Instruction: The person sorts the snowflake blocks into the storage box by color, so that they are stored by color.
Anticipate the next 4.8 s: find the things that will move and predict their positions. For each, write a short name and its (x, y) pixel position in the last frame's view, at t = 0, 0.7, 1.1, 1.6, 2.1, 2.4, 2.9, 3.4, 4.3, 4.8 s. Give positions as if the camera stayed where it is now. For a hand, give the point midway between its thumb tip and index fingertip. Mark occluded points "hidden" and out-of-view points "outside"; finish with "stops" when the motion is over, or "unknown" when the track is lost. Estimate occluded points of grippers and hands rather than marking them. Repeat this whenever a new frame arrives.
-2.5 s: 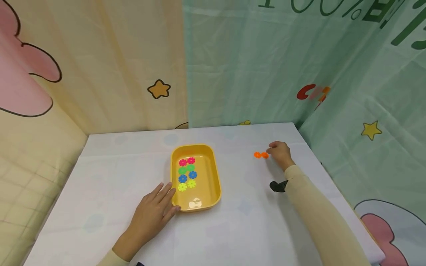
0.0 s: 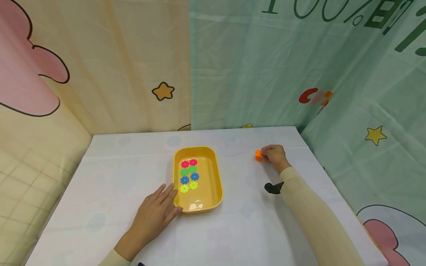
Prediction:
orange snowflake block: (259, 153) (239, 147) (223, 149) (204, 158) (189, 174) (185, 181) (185, 197) stops
right hand: (261, 151) (240, 145) (223, 147) (204, 156) (189, 172) (186, 181) (186, 195) (185, 196) (200, 164) (234, 146)

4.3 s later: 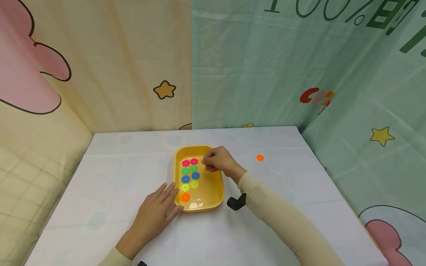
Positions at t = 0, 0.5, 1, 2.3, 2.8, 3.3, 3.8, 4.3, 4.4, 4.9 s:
orange snowflake block: (260, 158) (260, 158) (260, 158) (259, 158) (257, 160) (242, 156) (229, 152) (216, 154) (215, 154) (203, 163)
right hand: (201, 162) (236, 145) (263, 144) (259, 157) (256, 160) (242, 154) (229, 150) (217, 151) (215, 151) (202, 161)

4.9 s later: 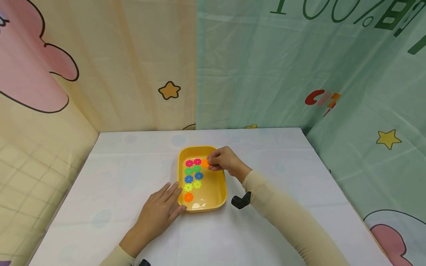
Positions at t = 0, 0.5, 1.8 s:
orange snowflake block: (206, 163) (197, 174) hidden
right hand: (205, 161) (197, 173) unknown

